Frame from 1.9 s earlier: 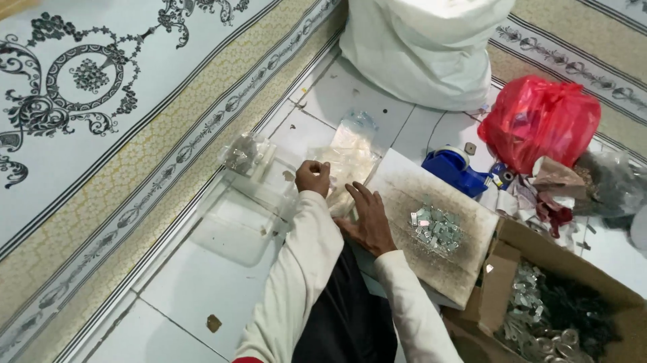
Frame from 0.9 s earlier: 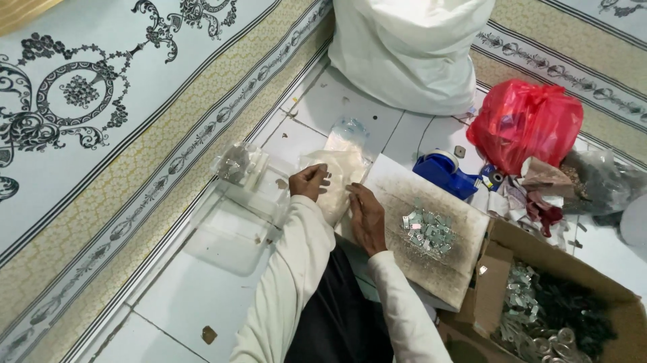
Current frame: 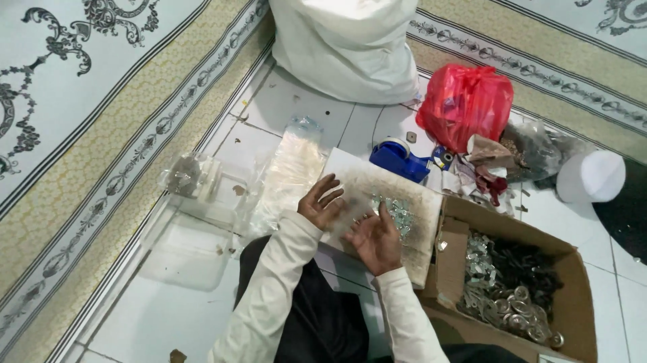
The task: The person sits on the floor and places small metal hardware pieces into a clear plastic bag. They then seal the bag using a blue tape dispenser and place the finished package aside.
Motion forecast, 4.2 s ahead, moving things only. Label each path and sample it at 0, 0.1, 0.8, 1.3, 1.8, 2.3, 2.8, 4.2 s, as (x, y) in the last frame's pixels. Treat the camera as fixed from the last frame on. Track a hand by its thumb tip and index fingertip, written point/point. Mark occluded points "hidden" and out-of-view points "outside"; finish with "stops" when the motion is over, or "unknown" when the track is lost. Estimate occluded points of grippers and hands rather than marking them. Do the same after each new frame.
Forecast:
small clear plastic bag: (348, 215) (356, 223) (348, 211) (324, 197) (337, 200) (346, 199) (342, 197) (337, 199)
left hand: (341, 202)/(328, 175) (347, 204)/(342, 183) (326, 193)/(331, 186) (307, 183)/(308, 178) (318, 209)/(334, 195) (308, 199)/(296, 194) (376, 207)/(366, 201) (362, 216)/(362, 210)
right hand: (383, 207)/(357, 201) (374, 203)/(346, 194) (366, 216)/(366, 202) (380, 210)/(382, 200) (359, 209)/(356, 200) (378, 193)/(382, 187) (365, 209)/(371, 204) (377, 227)/(371, 208)

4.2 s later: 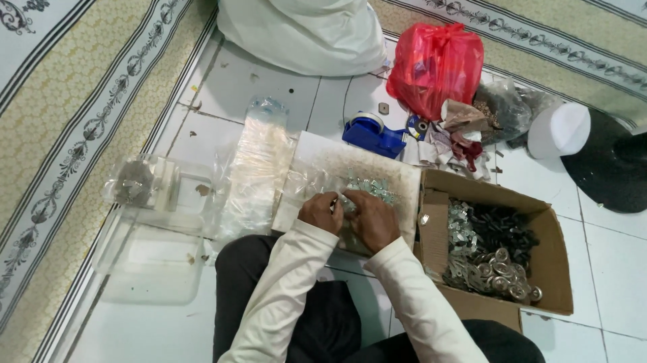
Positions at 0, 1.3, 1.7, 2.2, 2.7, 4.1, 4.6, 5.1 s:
small metal hardware piece: hidden hidden (381, 196) (389, 186) (359, 204) hidden hidden hidden
left hand: (337, 203)/(335, 197) (340, 195)/(339, 191) (344, 194)/(343, 190) (352, 195)/(348, 192) (347, 193)/(349, 191) (344, 191)/(343, 188) stops
right hand: (353, 215)/(345, 195) (378, 205)/(381, 190) (382, 204)/(387, 196) (386, 193)/(391, 187) (363, 210)/(361, 201) (391, 215)/(387, 199) (388, 219)/(396, 201) (390, 218)/(389, 210)

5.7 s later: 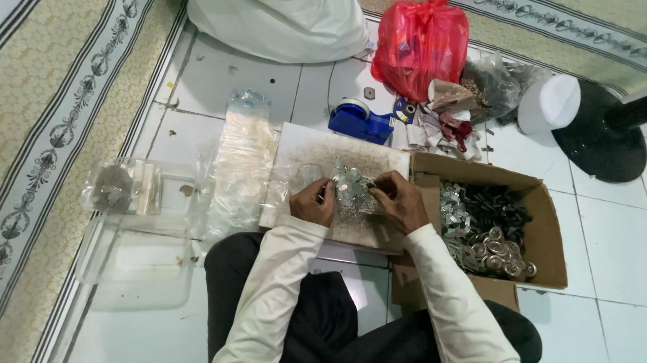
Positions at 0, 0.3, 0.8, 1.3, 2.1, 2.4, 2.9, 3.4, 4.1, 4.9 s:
small metal hardware piece: (370, 186) (339, 186) hidden hidden hidden hidden hidden hidden hidden hidden
small metal hardware piece: hidden hidden hidden hidden hidden hidden hidden (377, 180) (337, 183) hidden
right hand: (370, 191)/(375, 182) (340, 188)/(340, 183) (355, 209)/(374, 187) (362, 199)/(370, 180) (355, 202)/(364, 178) (360, 198)/(363, 185) (371, 196)/(373, 183) (379, 186)/(383, 175) (347, 191)/(340, 183) (371, 202)/(374, 197)

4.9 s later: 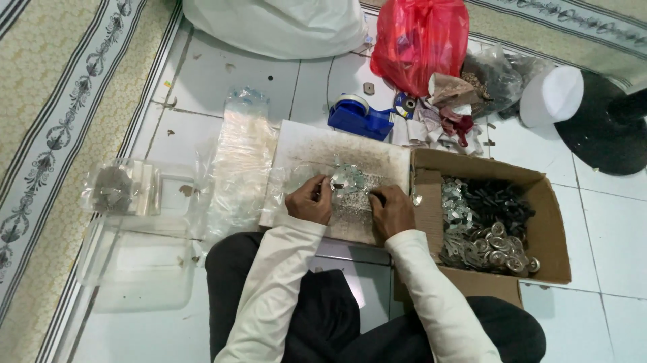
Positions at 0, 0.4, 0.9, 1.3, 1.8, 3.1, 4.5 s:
right hand: (370, 197)/(372, 193) (362, 187)/(359, 172) (363, 191)/(360, 171) (366, 190)/(357, 179) (373, 192)/(363, 173) (371, 183)/(375, 179) (371, 177)/(371, 157)

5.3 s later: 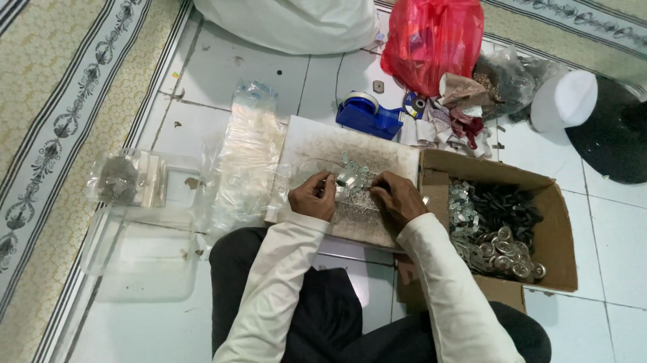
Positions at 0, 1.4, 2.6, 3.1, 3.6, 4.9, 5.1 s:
right hand: (371, 189)/(373, 184) (363, 176)/(342, 158) (367, 183)/(366, 172) (368, 179)/(367, 167) (381, 168)/(378, 161) (366, 191)/(363, 181) (366, 192)/(362, 176)

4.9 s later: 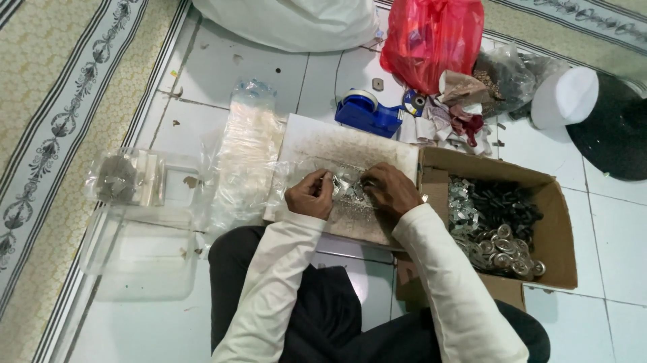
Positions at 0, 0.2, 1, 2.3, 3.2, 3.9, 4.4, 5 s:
small clear plastic bag: (296, 173) (296, 173) (298, 174) (333, 185) (333, 188) (329, 192) (332, 193) (342, 189)
small metal hardware piece: hidden hidden hidden hidden hidden hidden (369, 177) (368, 160)
left hand: (325, 174)/(328, 172) (326, 174)/(328, 171) (328, 173)/(331, 172) (311, 130)/(313, 133) (317, 151)/(319, 153) (308, 159)/(311, 160) (315, 160)/(316, 163) (326, 159)/(326, 162)
right hand: (365, 189)/(362, 179) (365, 190)/(362, 174) (358, 170)/(358, 163) (371, 167)/(368, 162) (350, 167)/(334, 153) (350, 184)/(354, 174) (368, 182)/(373, 174) (371, 164)/(378, 153)

